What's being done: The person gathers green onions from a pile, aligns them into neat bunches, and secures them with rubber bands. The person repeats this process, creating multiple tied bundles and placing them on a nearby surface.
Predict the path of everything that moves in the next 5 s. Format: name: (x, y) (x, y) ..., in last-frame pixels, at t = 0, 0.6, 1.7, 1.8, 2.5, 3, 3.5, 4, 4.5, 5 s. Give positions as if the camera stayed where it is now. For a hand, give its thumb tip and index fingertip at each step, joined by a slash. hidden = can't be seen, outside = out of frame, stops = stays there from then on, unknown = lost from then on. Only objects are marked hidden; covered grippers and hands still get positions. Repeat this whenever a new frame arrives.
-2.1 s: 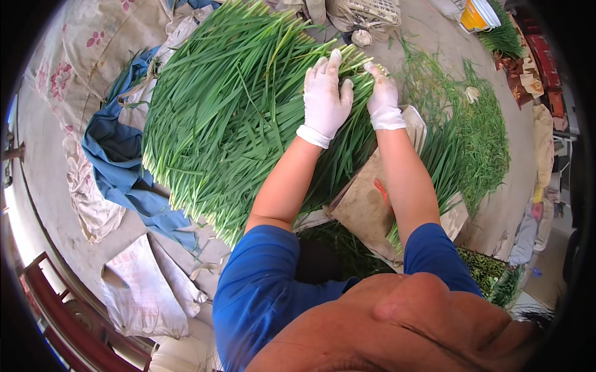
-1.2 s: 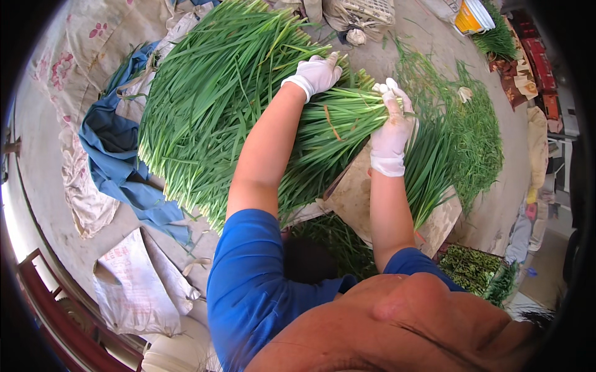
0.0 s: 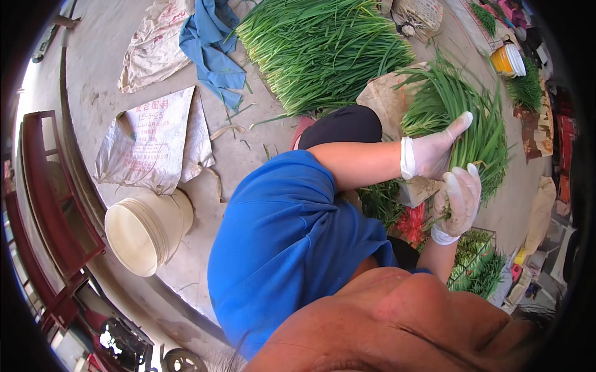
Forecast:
bunch of green onions: (463, 130) (456, 194) (455, 148) (455, 137) (430, 90) (434, 93) (441, 104) (437, 104) (440, 106) (438, 95)
left hand: (467, 113)/(490, 143) (462, 196)/(467, 199) (460, 141)/(474, 144) (461, 129)/(476, 131) (441, 61)/(447, 54) (440, 64)/(442, 63) (450, 78)/(454, 70) (445, 68)/(449, 69) (449, 78)/(452, 73) (447, 70)/(448, 61)
right hand: (441, 187)/(447, 178) (449, 248)/(454, 229) (445, 171)/(441, 160) (453, 178)/(451, 165) (389, 207)/(395, 200) (394, 186)/(390, 188) (435, 168)/(433, 161) (434, 199)/(434, 185) (433, 173)/(434, 170) (422, 193)/(418, 189)

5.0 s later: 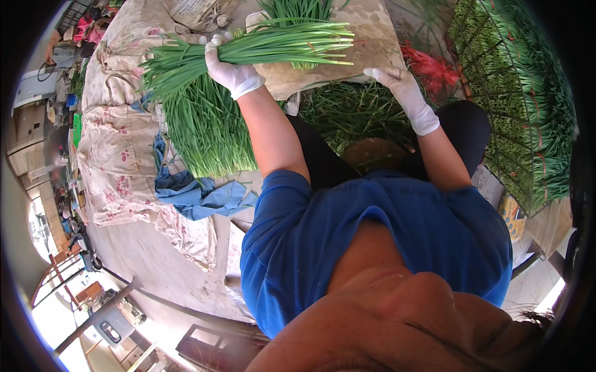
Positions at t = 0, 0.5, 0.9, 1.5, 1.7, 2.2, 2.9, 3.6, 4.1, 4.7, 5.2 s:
bunch of green onions: (247, 49) (264, 45) (266, 44) (264, 58) (256, 59) (260, 58) (259, 71) (258, 75) (268, 72) (264, 69) (260, 64)
left hand: (211, 45)/(206, 39) (227, 37)/(226, 33) (219, 41)/(220, 36) (213, 45)/(212, 28) (203, 49)/(206, 37) (208, 45)/(215, 38) (206, 61)/(203, 37) (214, 67)/(205, 41) (228, 66)/(221, 40) (221, 61)/(215, 34) (222, 58)/(214, 34)
right hand: (374, 77)/(370, 79) (361, 62)/(356, 59) (384, 72)/(380, 74) (373, 66)/(369, 67) (384, 74)/(377, 74) (349, 80)/(350, 77) (365, 91)/(361, 90) (379, 84)/(379, 83) (365, 57)/(362, 52) (398, 95)/(391, 85) (383, 106)/(381, 104)

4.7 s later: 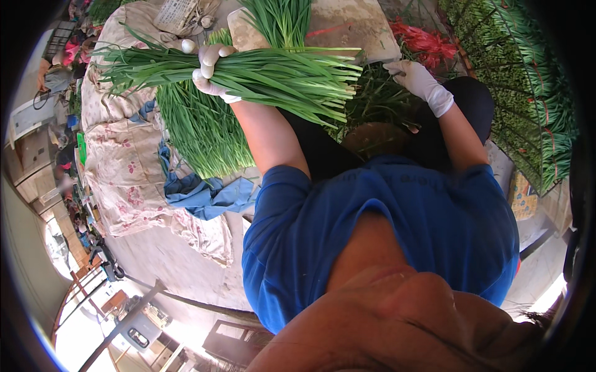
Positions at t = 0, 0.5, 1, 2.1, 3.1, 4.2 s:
bunch of green onions: (242, 73) (238, 69) (229, 64) (230, 52) (229, 48) (219, 74)
left hand: (198, 74)/(186, 48) (198, 70)/(186, 48) (199, 59)/(198, 52) (209, 41)/(199, 34) (220, 35)/(209, 36) (169, 89)/(154, 74)
right hand: (393, 76)/(385, 66) (376, 91)/(374, 89) (358, 93)/(351, 90) (356, 60)/(344, 65) (313, 55)/(308, 58) (384, 103)/(379, 91)

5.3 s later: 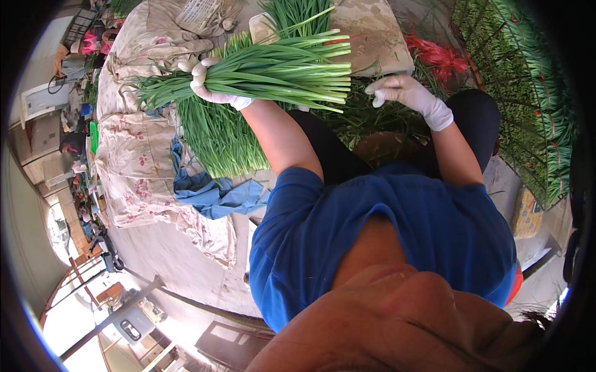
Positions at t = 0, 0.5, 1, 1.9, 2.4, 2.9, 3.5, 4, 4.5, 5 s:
bunch of green onions: (247, 74) (241, 73) (236, 86) (239, 77) (246, 76) (261, 59) (268, 47) (273, 74) (310, 49) (434, 51)
left hand: (198, 82)/(188, 66) (210, 77)/(200, 61) (199, 94)/(183, 79) (195, 86)/(181, 67) (208, 75)/(196, 59) (230, 43)/(229, 26) (236, 58)/(238, 55) (229, 55)/(234, 42) (287, 36)/(298, 10) (359, 38)/(362, 50)
right hand: (379, 94)/(377, 88) (346, 82)/(343, 80) (401, 104)/(396, 96) (390, 114)/(390, 111) (348, 89)/(346, 86) (357, 77)/(358, 80) (397, 120)/(396, 115) (366, 57)/(356, 59) (351, 131)/(349, 110) (423, 98)/(412, 95)

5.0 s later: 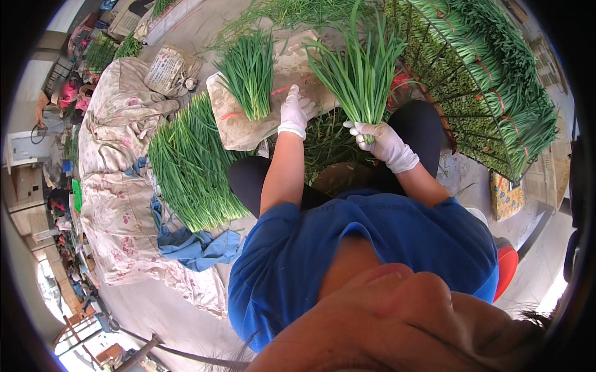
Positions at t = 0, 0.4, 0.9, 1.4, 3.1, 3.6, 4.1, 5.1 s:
bunch of green onions: (361, 79) (335, 95) (314, 94) (300, 92) (272, 99) (283, 120) (283, 125) (317, 86)
left hand: (297, 85)/(304, 94) (350, 140)/(357, 137) (326, 157)/(337, 139) (325, 150)/(327, 133) (188, 140)/(210, 103) (193, 155)/(210, 121) (203, 144)/(227, 116) (266, 111)/(275, 79)
right hand: (358, 125)/(349, 125) (342, 150)/(337, 149) (319, 170)/(323, 184) (326, 109)/(330, 99) (366, 149)/(361, 144) (378, 96)/(368, 92) (302, 117)/(301, 108) (315, 90)/(306, 81)

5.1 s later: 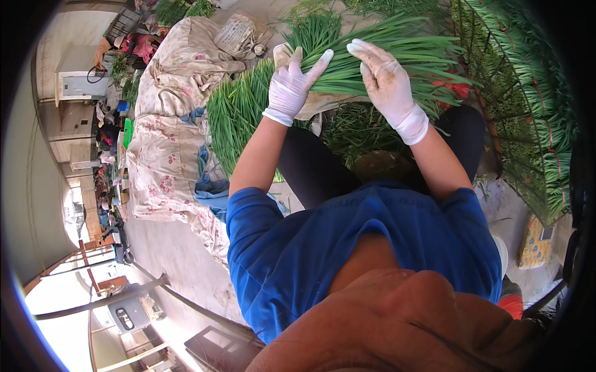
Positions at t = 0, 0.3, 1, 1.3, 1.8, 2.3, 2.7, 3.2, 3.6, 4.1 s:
bunch of green onions: (368, 67) (368, 77) (363, 95) (358, 99) (353, 109) (338, 92) (345, 110) (344, 111) (330, 65) (302, 38)
left hand: (318, 82)/(328, 53) (325, 89)/(341, 67) (310, 90)/(344, 82) (304, 90)/(337, 77) (283, 95)/(321, 87) (268, 93)/(301, 85) (287, 98)/(320, 95) (283, 99)/(316, 91) (255, 89)/(278, 63) (215, 73)/(205, 43)
right hand: (361, 68)/(353, 57) (364, 68)/(365, 62) (363, 72)/(351, 44) (351, 75)/(335, 55) (356, 64)/(339, 56) (377, 40)/(368, 29) (340, 75)/(336, 71) (338, 73)/(339, 74) (406, 37)/(404, 39) (446, 36)/(440, 34)

